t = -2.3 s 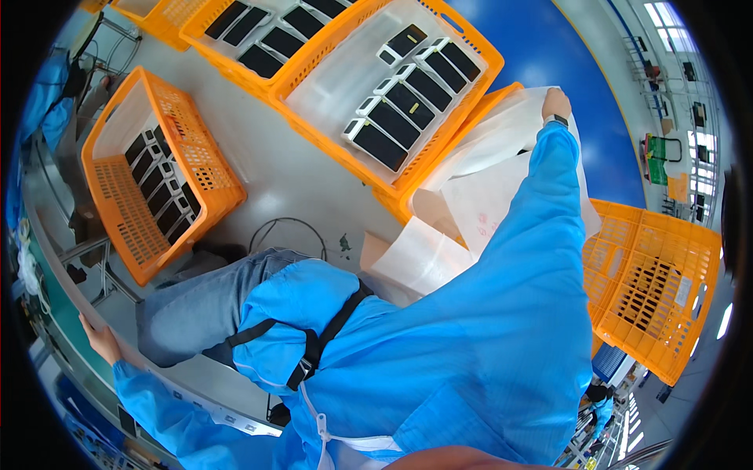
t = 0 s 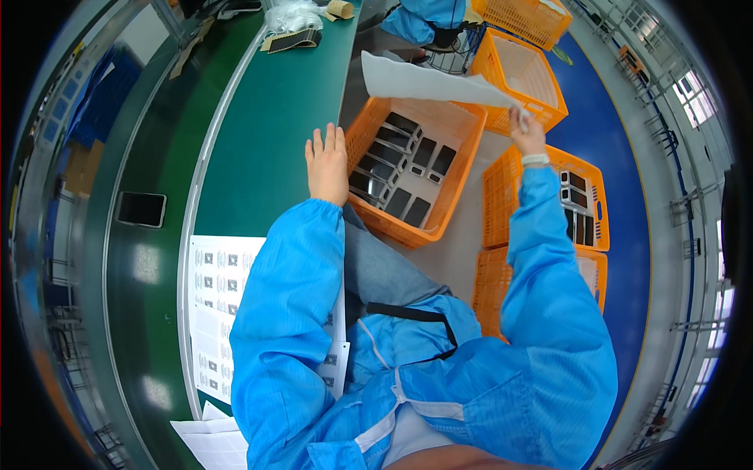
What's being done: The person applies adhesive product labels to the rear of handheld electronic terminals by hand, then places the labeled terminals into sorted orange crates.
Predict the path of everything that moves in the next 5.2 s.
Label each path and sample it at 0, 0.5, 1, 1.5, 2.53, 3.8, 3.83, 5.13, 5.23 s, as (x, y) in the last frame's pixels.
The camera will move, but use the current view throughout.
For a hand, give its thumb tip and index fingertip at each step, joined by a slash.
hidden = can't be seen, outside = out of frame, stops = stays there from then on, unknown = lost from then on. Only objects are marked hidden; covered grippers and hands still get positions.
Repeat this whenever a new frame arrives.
white translucent liner sheet: (429, 82) (413, 144) (404, 165) (401, 175) (401, 172) hidden hidden (366, 221) (366, 221)
gray handheld terminal: (141, 209) (141, 209) (141, 209) (141, 209) (141, 209) (131, 263) (131, 260) (221, 296) (221, 296)
sheet of QR code labels: (219, 350) (219, 350) (219, 350) (219, 350) (219, 350) (270, 364) (271, 362) (232, 389) (230, 391)
left hand: (331, 159)/(335, 128) (331, 158)/(336, 128) (323, 167)/(334, 131) (318, 175)/(332, 134) (317, 178)/(331, 135) (236, 359)/(210, 348) (235, 361)/(206, 349) (179, 395)/(175, 386) (177, 394)/(171, 379)
right hand: (517, 114)/(512, 108) (434, 209)/(433, 207) (428, 220)/(423, 222) (418, 241)/(419, 239) (355, 220)/(346, 215) (154, 278)/(132, 239) (152, 279)/(131, 239) (309, 272)/(293, 299) (302, 301)/(288, 310)

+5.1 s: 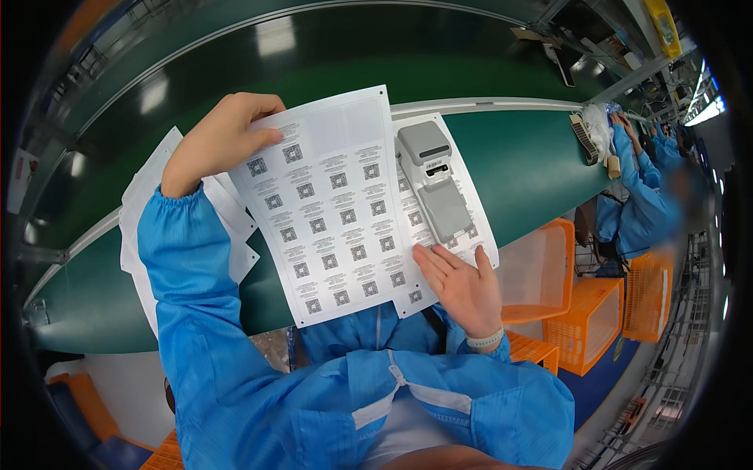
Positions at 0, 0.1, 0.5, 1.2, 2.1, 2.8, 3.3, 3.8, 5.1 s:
sheet of QR code labels: (329, 211) (341, 215) (348, 255) (370, 263) (380, 265) (358, 270) (334, 248) (315, 173) (315, 173)
single QR code label: hidden hidden hidden hidden hidden (387, 228) (451, 260) (465, 215) (439, 204)
left hand: (276, 138)/(279, 128) (287, 136)/(301, 123) (347, 196)/(387, 127) (344, 212)/(418, 174) (351, 214)/(409, 173) (365, 222)/(372, 209) (295, 144)/(302, 144) (294, 123)/(303, 104) (407, 231)/(422, 223)
right hand: (477, 249)/(437, 240) (488, 262)/(449, 246) (380, 213)/(398, 162) (382, 212)/(377, 188) (394, 203)/(381, 193) (378, 232)/(385, 215) (456, 260)/(456, 250) (479, 209)/(476, 196) (464, 224)/(456, 214)

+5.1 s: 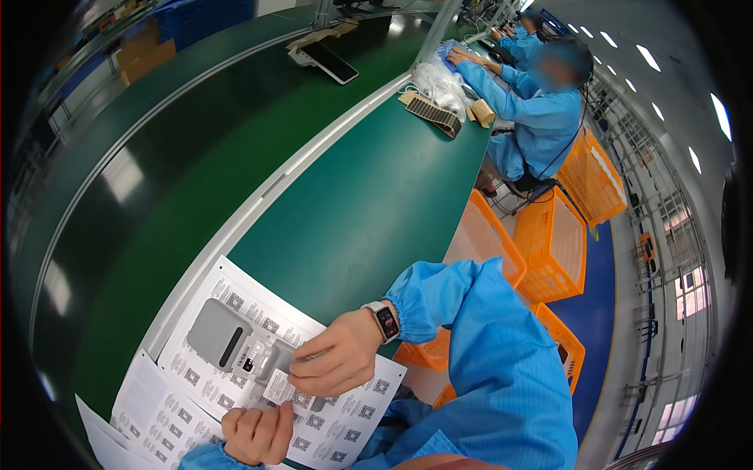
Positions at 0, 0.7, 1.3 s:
single QR code label: (280, 388) (307, 388) (309, 380)
left hand: (278, 415)/(283, 405) (296, 414)/(300, 401) (294, 410)/(301, 396)
right hand: (322, 389)/(307, 380) (332, 379)/(325, 378) (326, 375)/(317, 369)

